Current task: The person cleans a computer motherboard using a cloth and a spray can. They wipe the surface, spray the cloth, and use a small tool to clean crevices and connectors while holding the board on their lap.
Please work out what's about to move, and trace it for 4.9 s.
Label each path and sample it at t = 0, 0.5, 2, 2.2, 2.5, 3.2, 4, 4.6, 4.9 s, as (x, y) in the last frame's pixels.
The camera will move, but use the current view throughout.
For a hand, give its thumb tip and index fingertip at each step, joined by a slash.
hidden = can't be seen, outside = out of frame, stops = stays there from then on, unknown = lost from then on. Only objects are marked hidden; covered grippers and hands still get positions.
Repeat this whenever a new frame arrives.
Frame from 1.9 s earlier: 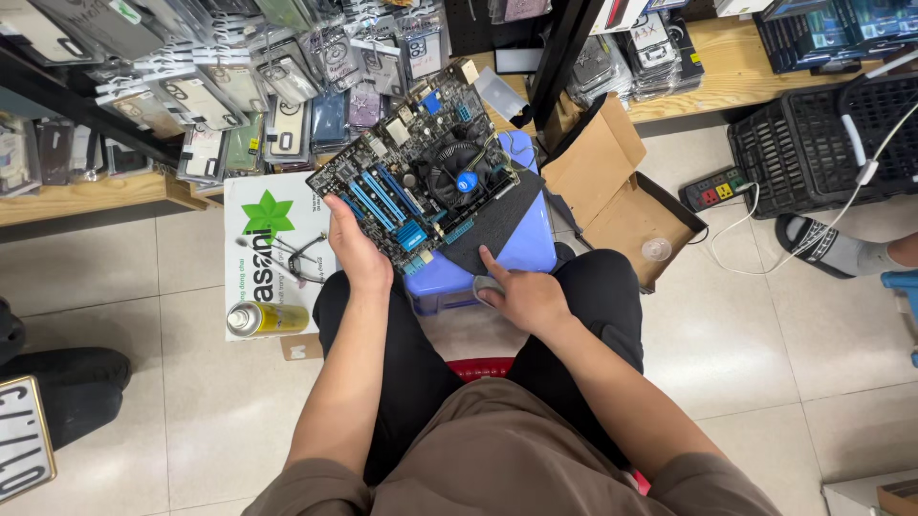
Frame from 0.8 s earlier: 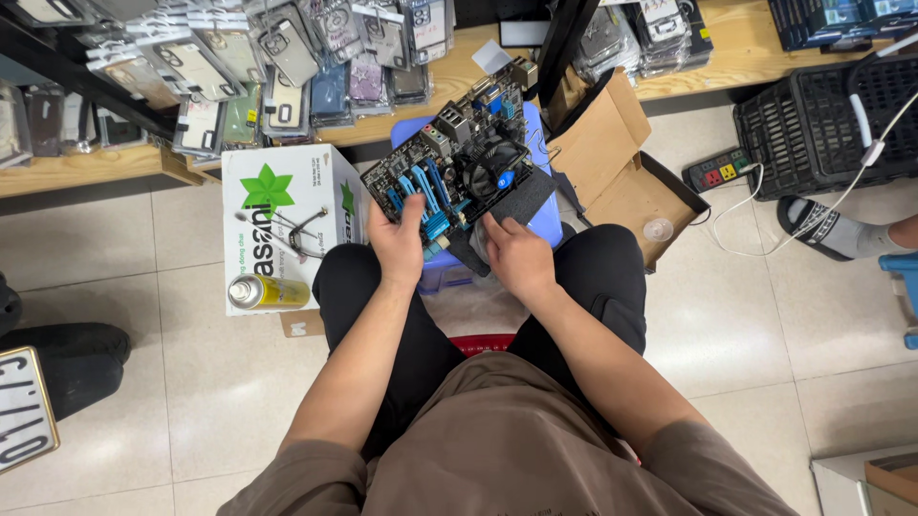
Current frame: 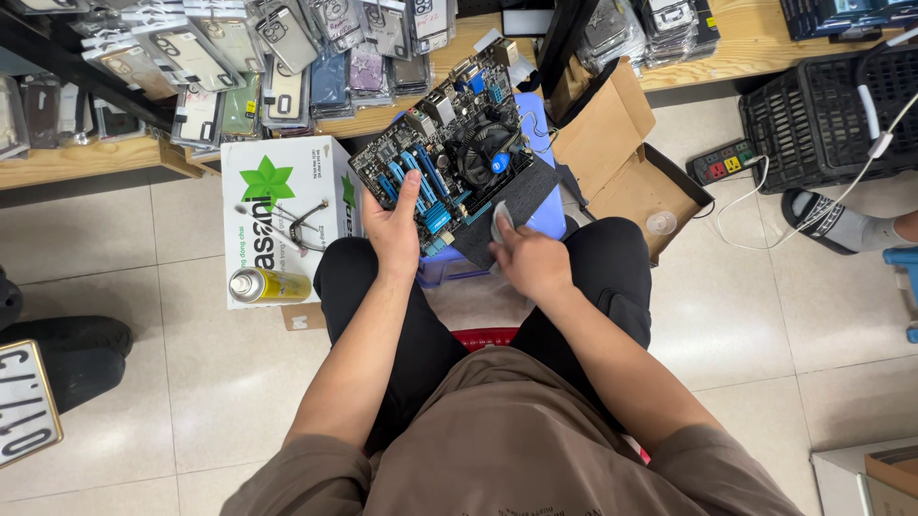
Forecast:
gray cleaning cloth: (501, 224) (493, 217) (484, 226) (489, 217) (494, 233) (505, 269) (502, 272) (486, 223) (494, 240)
left hand: (415, 175)/(370, 153) (433, 186)/(408, 166) (424, 180)/(394, 164) (423, 180)/(399, 165) (424, 181)/(396, 166) (422, 179)/(395, 164) (422, 180)/(404, 171) (423, 181)/(394, 161) (425, 182)/(400, 166)
right hand: (490, 249)/(499, 219) (497, 237)/(490, 210) (491, 248)/(481, 221) (497, 241)/(486, 215) (486, 249)/(472, 231) (509, 225)/(496, 211) (502, 232)/(488, 217) (490, 248)/(477, 227) (507, 245)/(493, 220)

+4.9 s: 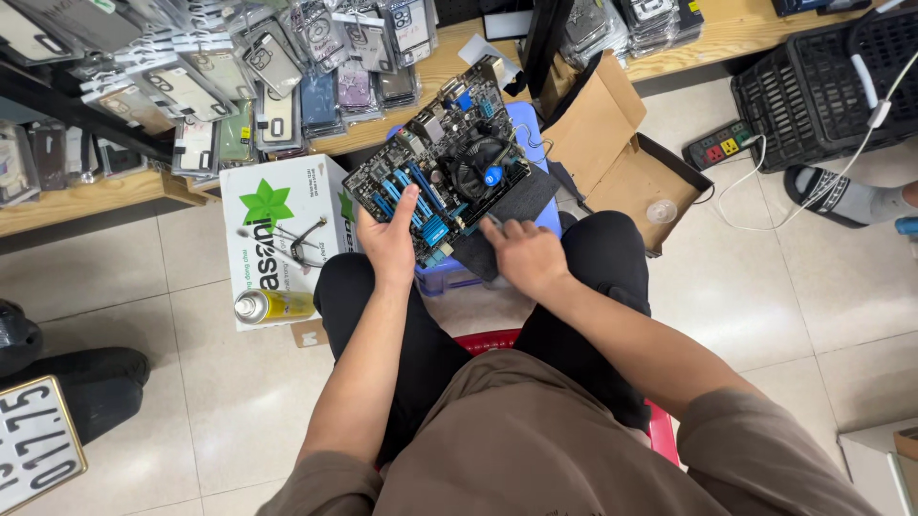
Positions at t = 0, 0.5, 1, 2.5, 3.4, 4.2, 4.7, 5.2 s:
computer motherboard with fan: (438, 161) (432, 160) (430, 170) (438, 165) (442, 186) (506, 221) (477, 217) (477, 215)
gray cleaning cloth: (489, 241) (503, 270) (498, 280) (461, 267) (511, 294) (519, 316) (473, 300) (466, 293)
left hand: (414, 191)/(388, 177) (409, 182)/(381, 170) (403, 189)/(371, 179) (422, 198)/(398, 188) (401, 207)/(370, 221) (452, 219)/(456, 246) (392, 263)/(436, 266) (446, 273)/(446, 265)
right hand: (503, 245)/(487, 222) (513, 241)/(499, 217) (503, 228)/(496, 209) (471, 291)/(456, 268) (533, 267)/(531, 237) (530, 296)/(530, 266) (479, 283)/(472, 259) (466, 283)/(458, 262)

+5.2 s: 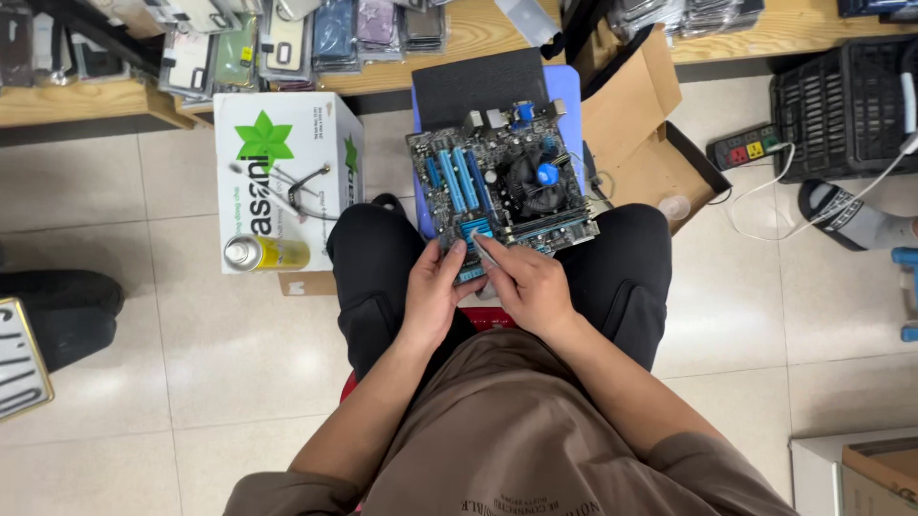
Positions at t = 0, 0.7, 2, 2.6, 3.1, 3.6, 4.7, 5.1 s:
computer motherboard with fan: (502, 189) (516, 194) (521, 213) stops
gray cleaning cloth: (485, 275) (553, 292) (590, 267) (598, 263) (595, 262) stops
wristwatch with dark strap: (296, 195) (296, 195) (307, 192) (280, 159) (315, 197) (329, 232) stops
left hand: (461, 247)/(460, 237) (485, 247)/(440, 228) (296, 198)/(278, 203) (288, 172)/(263, 159) (332, 188)/(310, 187) (348, 238)/(314, 221) (339, 257)/(320, 234) (326, 265)/(313, 237)
right hand: (486, 264)/(481, 241) (585, 221)/(564, 248) (619, 190)/(617, 180) (622, 186)/(617, 175) (620, 190)/(613, 176) stops

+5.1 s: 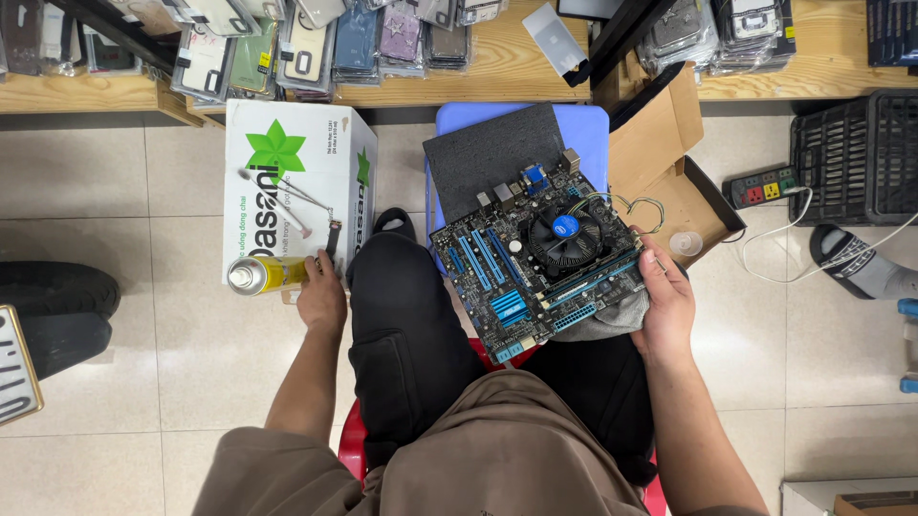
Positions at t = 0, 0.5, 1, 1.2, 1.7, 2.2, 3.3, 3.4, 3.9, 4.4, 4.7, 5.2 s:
computer motherboard with fan: (536, 259) (538, 260) (536, 259) (538, 258) (549, 260) (569, 260) (573, 269) (566, 255) (548, 223) (592, 242) (561, 279) (543, 255)
gray cleaning cloth: (608, 317) (610, 318) (607, 320) (610, 322) (620, 311) (637, 329) (551, 342) (570, 347) (598, 327) (538, 339) (536, 338) (559, 324)
wristwatch with dark strap: (331, 247) (334, 246) (332, 247) (331, 268) stops
black foam sheet: (491, 152) (491, 152) (491, 152) (491, 152) (491, 152) (491, 152) (491, 152) (491, 152) (524, 244) (509, 217) (493, 151) (502, 148)
left hand: (331, 282)/(319, 252) (339, 277)/(322, 249) (341, 287)/(331, 255) (331, 278)/(323, 258) (521, 320)/(518, 277) (513, 289)/(510, 266) (517, 292)/(514, 271) (508, 285)/(504, 264) (487, 247)/(481, 226) (514, 264)/(535, 241) (507, 300)/(544, 303) (503, 291)/(534, 294)
right hand: (644, 249)/(635, 230) (646, 249)/(636, 229) (643, 247)/(636, 230) (643, 247)/(639, 235) (649, 221)/(641, 209) (672, 307)/(692, 257) (581, 336)/(559, 314) (646, 338)/(614, 312) (621, 293)/(625, 265) (537, 281)/(539, 282) (539, 289)/(536, 282) (628, 274)/(588, 258)

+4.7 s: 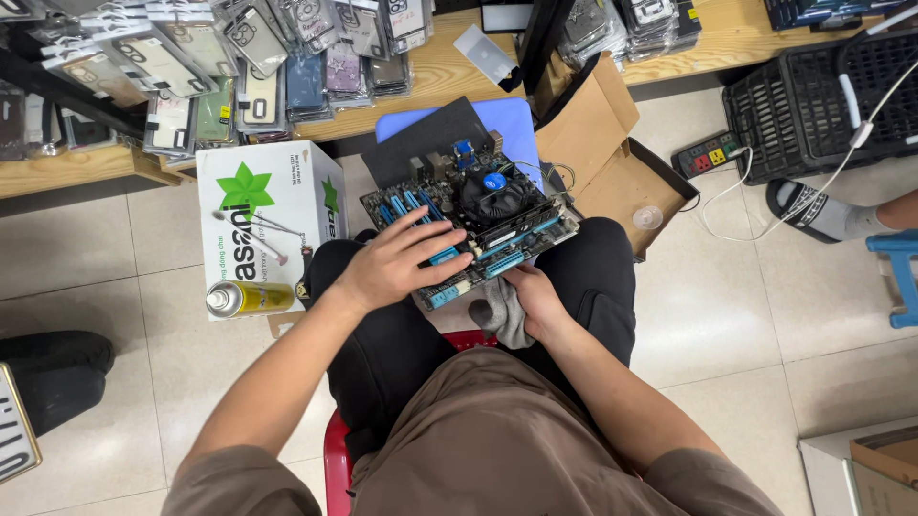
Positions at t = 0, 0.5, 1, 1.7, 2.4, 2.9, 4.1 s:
computer motherboard with fan: (470, 219) (469, 215) (489, 243) (453, 194) (446, 195) (444, 183) (444, 183)
gray cleaning cloth: (501, 311) (515, 290) (554, 313) (531, 284) (527, 344) (534, 319) (441, 305)
black foam sheet: (430, 148) (428, 137) (440, 122) stops
left hand: (447, 262)/(477, 257) (445, 258)/(470, 253) (467, 290)/(488, 289) (359, 211)/(406, 191) (382, 198)/(405, 188) (189, 263)/(168, 252) (427, 287)/(435, 278)
right hand: (493, 263)/(493, 261) (565, 231)/(528, 225) (625, 242)/(562, 236) (525, 220)/(525, 227) (517, 316)/(503, 306) (573, 295)/(556, 267) (459, 279)/(452, 308)

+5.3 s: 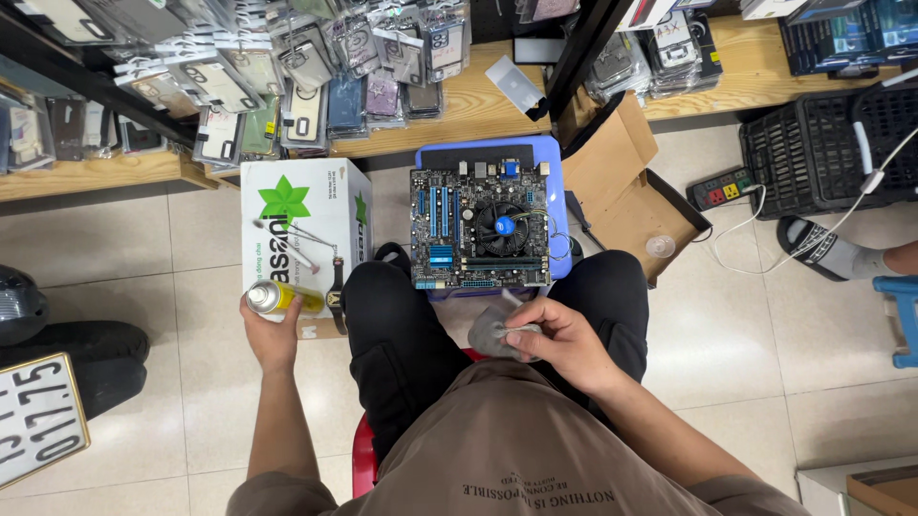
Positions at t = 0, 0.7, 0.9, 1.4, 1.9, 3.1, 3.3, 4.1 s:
gray cleaning cloth: (501, 331) (526, 312) (534, 295) (540, 286) (537, 295) (580, 303) (580, 306) (635, 285)
yellow spray can: (284, 300) (423, 318) (482, 313) (497, 309) (500, 295) (248, 279) (265, 290) (276, 290)
left hand: (306, 298)/(250, 291) (446, 325)/(385, 253) (506, 319)/(466, 250) (527, 313)/(504, 247) (522, 296)/(512, 240) (256, 272)/(198, 270) (273, 283)/(225, 281) (408, 199)/(372, 180)
right hand: (511, 339)/(510, 327) (533, 300)/(528, 281) (524, 267)/(524, 257) (521, 261)/(519, 247) (530, 271)/(526, 243) (648, 264)/(638, 247) (657, 266)/(652, 247) (760, 243)/(759, 223)

